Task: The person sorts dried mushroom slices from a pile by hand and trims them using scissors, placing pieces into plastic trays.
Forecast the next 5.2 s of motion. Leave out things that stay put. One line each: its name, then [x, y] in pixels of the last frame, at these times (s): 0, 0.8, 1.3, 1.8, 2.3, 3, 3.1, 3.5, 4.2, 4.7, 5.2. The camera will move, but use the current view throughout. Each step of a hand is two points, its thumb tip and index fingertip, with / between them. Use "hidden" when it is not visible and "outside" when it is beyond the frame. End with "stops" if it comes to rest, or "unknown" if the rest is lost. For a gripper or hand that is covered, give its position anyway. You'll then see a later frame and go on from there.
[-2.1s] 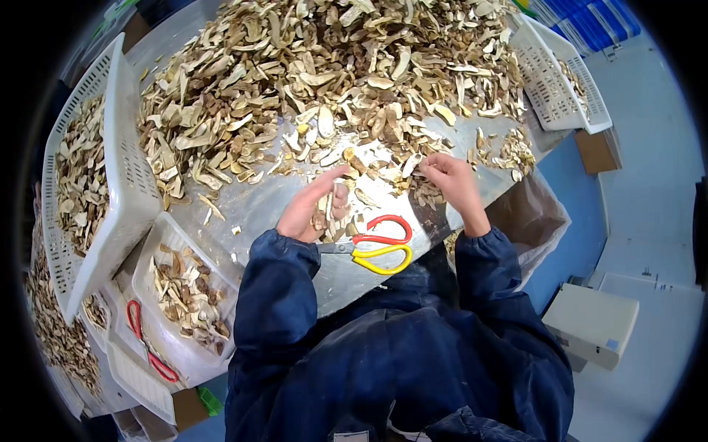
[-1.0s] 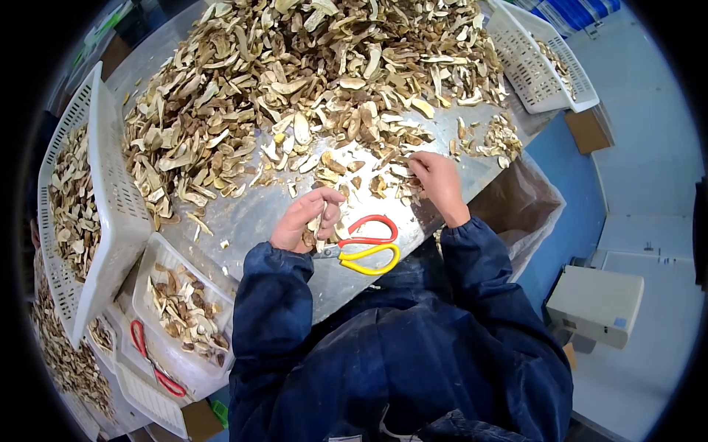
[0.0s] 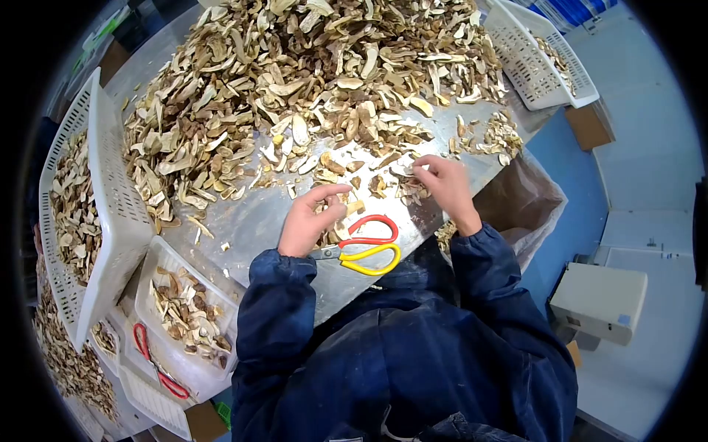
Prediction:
handful of dried mushroom slices: [325, 230] [328, 230] [326, 229] [309, 219] [305, 220] [328, 230] [327, 230] [332, 230] [301, 215] [308, 218] [326, 228]
small pale mushroom slice: [403, 170] [349, 198] [348, 197] hidden hidden hidden hidden hidden hidden hidden hidden
small yellowish mushroom piece: hidden hidden hidden hidden [441, 184] [343, 205] [343, 203] [348, 201] [451, 132] hidden hidden
small white mushroom piece: hidden hidden hidden hidden hidden hidden hidden hidden hidden [412, 146] [342, 201]
left hand: [343, 210]/[349, 192] [340, 198]/[338, 196] [339, 201]/[338, 200] [309, 199]/[312, 196] [303, 195]/[299, 187] [335, 196]/[336, 191] [338, 198]/[337, 196] [350, 209]/[348, 208] [287, 188]/[294, 176] [298, 186]/[310, 173] [334, 197]/[340, 190]
right hand: [420, 170]/[418, 164] [357, 201]/[362, 201] [355, 195]/[351, 195] [398, 179]/[393, 169] [445, 178]/[444, 172] [349, 203]/[346, 206] [349, 195]/[351, 198] [351, 195]/[360, 210] [451, 126]/[444, 133] [412, 137]/[409, 145] [349, 200]/[350, 211]

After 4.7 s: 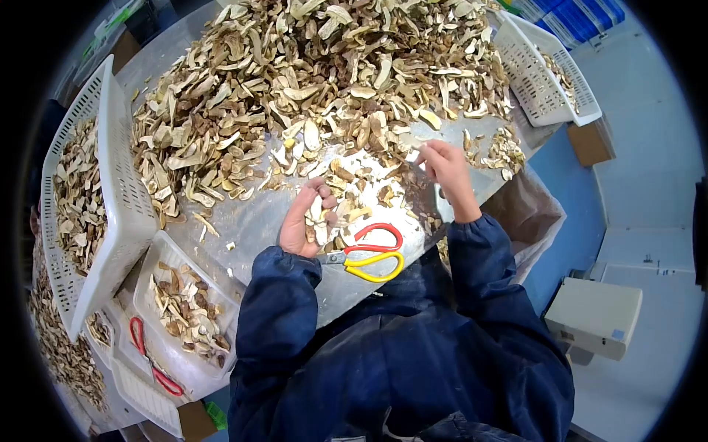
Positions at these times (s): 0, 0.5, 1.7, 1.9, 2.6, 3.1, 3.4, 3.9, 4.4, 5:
handful of dried mushroom slices: [317, 222] [335, 233] [336, 232] [341, 236] [326, 232] [334, 234] [335, 234] [324, 229] [336, 234] [337, 234]
small white mushroom piece: [420, 158] [352, 208] hidden hidden hidden hidden hidden hidden hidden hidden
small pale mushroom piece: hidden hidden [411, 182] [370, 211] hidden hidden hidden hidden hidden hidden
brown-edged mushroom slice: hidden hidden hidden hidden [382, 162] [354, 203] [357, 205] hidden hidden hidden
narrow tan mushroom slice: hidden hidden hidden hidden hidden [386, 171] [386, 171] [387, 171] [348, 201] [356, 204]
left hand: [310, 190]/[321, 179] [344, 203]/[350, 197] [350, 203]/[359, 192] [357, 213]/[361, 201] [341, 203]/[343, 196] [344, 199]/[347, 196] [343, 199]/[348, 198] [328, 199]/[337, 191] [349, 205]/[355, 196] [349, 205]/[354, 194]
right hand: [422, 150]/[418, 157] [359, 208]/[359, 218] [404, 183]/[409, 180] [366, 216]/[374, 211] [393, 165]/[390, 164] [351, 210]/[353, 205] [353, 211]/[356, 207] [399, 177]/[401, 170] [367, 212]/[372, 208] [373, 211]/[370, 210]

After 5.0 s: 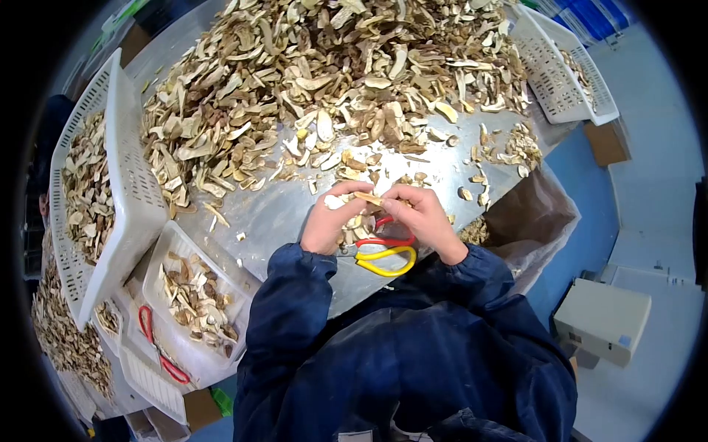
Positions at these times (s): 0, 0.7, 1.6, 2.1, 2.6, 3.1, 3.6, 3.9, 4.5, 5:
handful of dried mushroom slices: [348, 228] [345, 224] [352, 229] [340, 219] [336, 214] [328, 214] [349, 210] [343, 214] [365, 231] [374, 243]
small dried mushroom slice: hidden [403, 157] [375, 195] hidden hidden hidden hidden hidden hidden hidden
brown and cream mushroom slice: hidden hidden hidden hidden hidden hidden hidden [446, 158] [421, 208] [422, 203]
left hand: [362, 198]/[367, 187] [357, 195]/[364, 186] [364, 202]/[369, 191] [340, 192]/[344, 187] [322, 186]/[335, 177] [314, 181]/[324, 172] [338, 184]/[357, 167] [336, 187]/[349, 167] [366, 203]/[370, 186] [387, 221]/[384, 204]
right hand: [386, 205]/[383, 204] [413, 163]/[417, 157] [388, 195]/[386, 202] [397, 180]/[392, 166] [445, 134]/[445, 133] [412, 144]/[423, 138] [393, 173]/[389, 155] [449, 164]/[444, 149] [409, 183]/[401, 186] [406, 211]/[405, 209]

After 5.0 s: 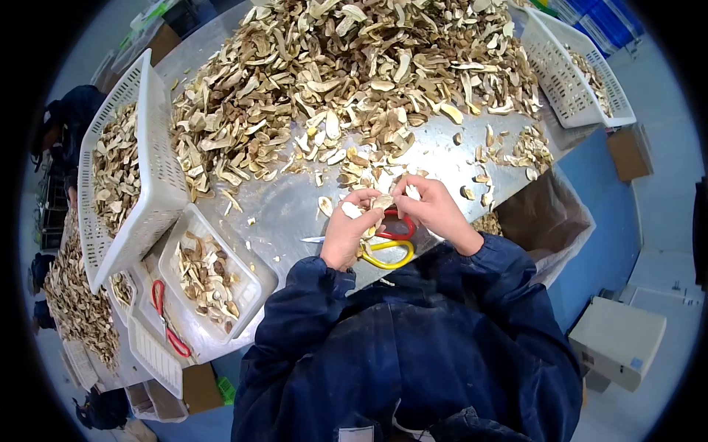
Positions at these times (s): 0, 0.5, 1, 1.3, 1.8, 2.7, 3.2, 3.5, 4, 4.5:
handful of dried mushroom slices: [367, 231] [366, 232] [205, 296] hidden hidden hidden hidden hidden hidden hidden
handful of dried mushroom slices: hidden hidden hidden hidden hidden [370, 163] [348, 197] [366, 195] [382, 221] [391, 202]
brown and cream mushroom slice: [413, 193] [409, 189] [251, 242] hidden hidden hidden hidden hidden hidden hidden
thin cream mushroom slice: hidden hidden hidden hidden hidden hidden hidden [373, 177] [396, 207] [405, 192]
left hand: [380, 210]/[379, 195] [376, 207]/[376, 195] [193, 285]/[188, 271] [184, 276]/[167, 267] [347, 208]/[351, 191] [361, 154]/[366, 156] [349, 173]/[360, 177] [369, 179]/[378, 182] [400, 215]/[396, 214] [407, 198]/[405, 205]
right hand: [397, 200]/[396, 199] [419, 169]/[424, 183] [240, 203]/[227, 231] [281, 219]/[264, 226] [445, 231]/[435, 229] [456, 167]/[447, 164] [408, 146]/[402, 137] [393, 168]/[386, 149] [405, 209]/[404, 212] [421, 192]/[416, 197]

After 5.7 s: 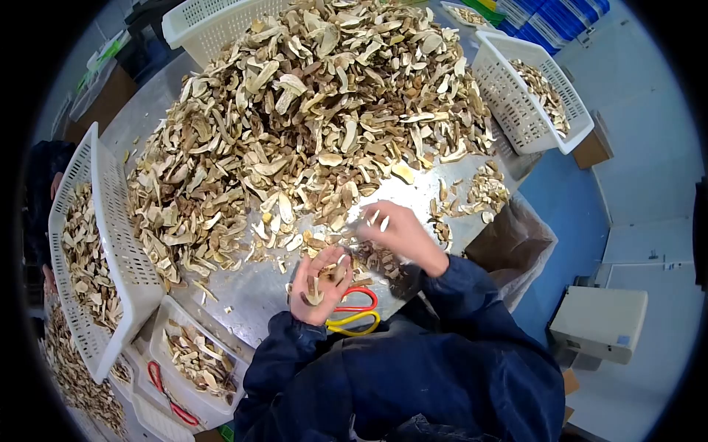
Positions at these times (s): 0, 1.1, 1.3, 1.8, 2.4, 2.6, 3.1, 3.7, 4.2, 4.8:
handful of dried mushroom slices: [316, 288] [312, 296] [311, 300] [316, 294] [294, 319] [333, 349] [309, 336] [313, 315] [308, 308] [292, 306]
small white mushroom slice: hidden hidden hidden hidden hidden hidden [331, 240] [313, 283] [315, 297] [304, 291]
left hand: [314, 256]/[330, 249] [308, 267]/[317, 269] [310, 270]/[319, 266] [302, 267]/[316, 255] [287, 291]/[298, 281] [339, 329]/[359, 331] [307, 313]/[320, 315] [312, 289]/[317, 277] [315, 303]/[310, 293] [305, 301]/[302, 294]
right hand: [363, 229]/[364, 212] [425, 147]/[421, 148] [400, 161]/[410, 163] [362, 213]/[363, 206] [361, 219]/[357, 218] [341, 237]/[331, 224] [335, 242]/[333, 234] [322, 284]/[318, 288] [320, 296]/[323, 290] [316, 281]/[321, 278]

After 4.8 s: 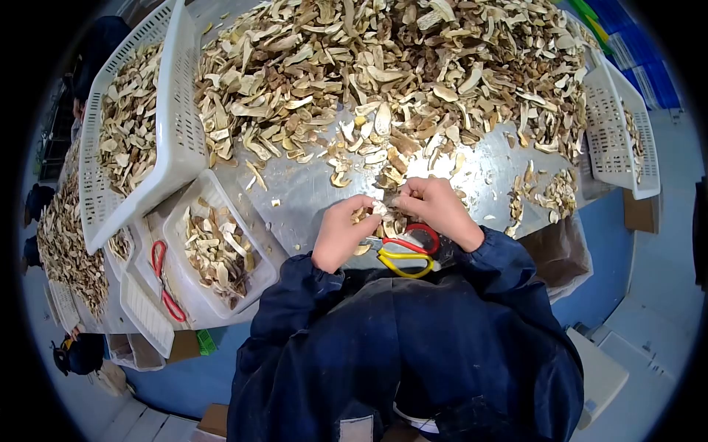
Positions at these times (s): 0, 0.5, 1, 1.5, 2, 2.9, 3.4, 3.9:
handful of dried mushroom slices: [360, 219] [365, 221] [369, 227] [328, 245] [334, 225] [335, 236] [319, 240] [310, 246]
small white mushroom slice: [379, 208] [390, 222] [389, 230] hidden hidden hidden hidden hidden
pale dried mushroom slice: hidden hidden hidden [375, 157] [350, 209] [338, 206] hidden hidden
left hand: [378, 218]/[374, 211] [386, 224]/[386, 213] [387, 236]/[383, 223] [332, 222]/[339, 217] [349, 213]/[345, 208] [335, 210]/[340, 196] [308, 213]/[318, 213] [304, 217]/[312, 206]
right hand: [399, 201]/[403, 201] [402, 224]/[405, 229] [396, 226]/[396, 227] [383, 154]/[391, 152] [362, 214]/[368, 211] [381, 184]/[369, 177] [358, 174]/[354, 180] [348, 189]/[361, 186]

